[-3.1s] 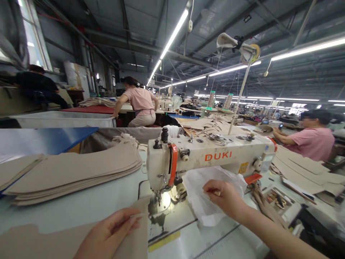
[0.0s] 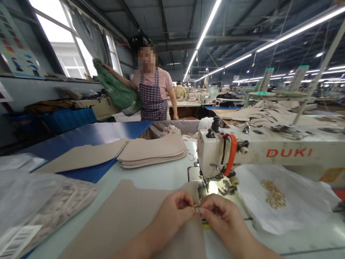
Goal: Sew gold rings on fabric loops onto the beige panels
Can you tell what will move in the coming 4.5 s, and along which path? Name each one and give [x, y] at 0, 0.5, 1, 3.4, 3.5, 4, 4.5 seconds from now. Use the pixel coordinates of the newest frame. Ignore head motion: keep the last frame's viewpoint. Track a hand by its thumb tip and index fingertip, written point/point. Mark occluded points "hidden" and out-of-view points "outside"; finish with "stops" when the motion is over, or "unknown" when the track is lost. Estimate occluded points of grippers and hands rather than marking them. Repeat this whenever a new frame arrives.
beige fabric panel: [132, 227] [132, 227] [132, 227] [140, 228] stops
small beige fabric loop: [195, 209] [196, 207] [195, 204] [197, 198] [198, 199] [198, 202] [198, 202]
gold ring: [198, 209] [199, 208] [200, 205] [201, 199] [202, 200] hidden hidden
left hand: [195, 213]/[192, 209] [198, 210]/[193, 207] [195, 207]/[192, 206] [192, 204]/[197, 212] stops
right hand: [201, 210]/[203, 218] [203, 210]/[204, 216] [203, 207]/[200, 212] [203, 202]/[202, 209] [207, 207]/[205, 214] [205, 215]/[201, 215] [204, 212]/[201, 213]

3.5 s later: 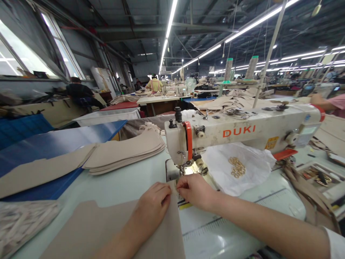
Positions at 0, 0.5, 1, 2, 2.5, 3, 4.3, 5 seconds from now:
beige fabric panel: [116, 230] [115, 231] [114, 232] [111, 233] [113, 231] [112, 235] [112, 235] [108, 240]
small beige fabric loop: [174, 188] [174, 190] [173, 191] [173, 195] [174, 195] [174, 196] [173, 192] [173, 192]
left hand: [167, 194]/[173, 199] [167, 194]/[173, 198] [169, 193]/[174, 198] [171, 193]/[173, 199] [171, 191]/[174, 198] [172, 190]/[175, 196] [172, 191]/[176, 196] [169, 195]/[176, 196]
right hand: [182, 193]/[180, 199] [180, 200]/[177, 201] [179, 198]/[177, 199] [175, 217]/[177, 217] [175, 220]/[178, 220] [175, 219]/[178, 218] [175, 209]/[174, 207] [176, 210]/[176, 208]

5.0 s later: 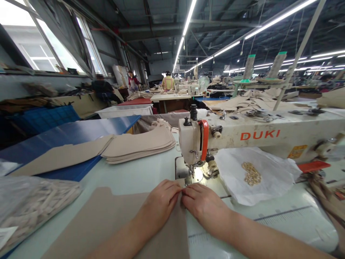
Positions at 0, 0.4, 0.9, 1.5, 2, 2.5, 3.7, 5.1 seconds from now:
beige fabric panel: [120, 224] [120, 225] [144, 198] [149, 188] [150, 184] [148, 191] [146, 197] [147, 194]
small beige fabric loop: [182, 189] [182, 187] [192, 177] [192, 173] [193, 172] [192, 176] [192, 183] [192, 182]
left hand: [178, 192]/[184, 194] [179, 193]/[186, 193] [191, 180]/[197, 181] [193, 173]/[197, 176] [191, 173]/[196, 174] [187, 180]/[194, 176] [191, 181]/[194, 186] [191, 180]/[193, 185]
right hand: [183, 207]/[184, 206] [184, 207]/[184, 204] [194, 193]/[194, 191] [195, 185]/[192, 183] [194, 185]/[193, 182] [194, 194]/[196, 195] [192, 205]/[194, 202] [191, 204]/[194, 203]

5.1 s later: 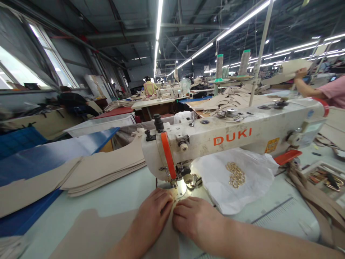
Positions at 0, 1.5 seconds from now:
beige fabric panel: [114, 236] [110, 244]
right hand: [174, 231]/[178, 228] [177, 221]/[177, 217]

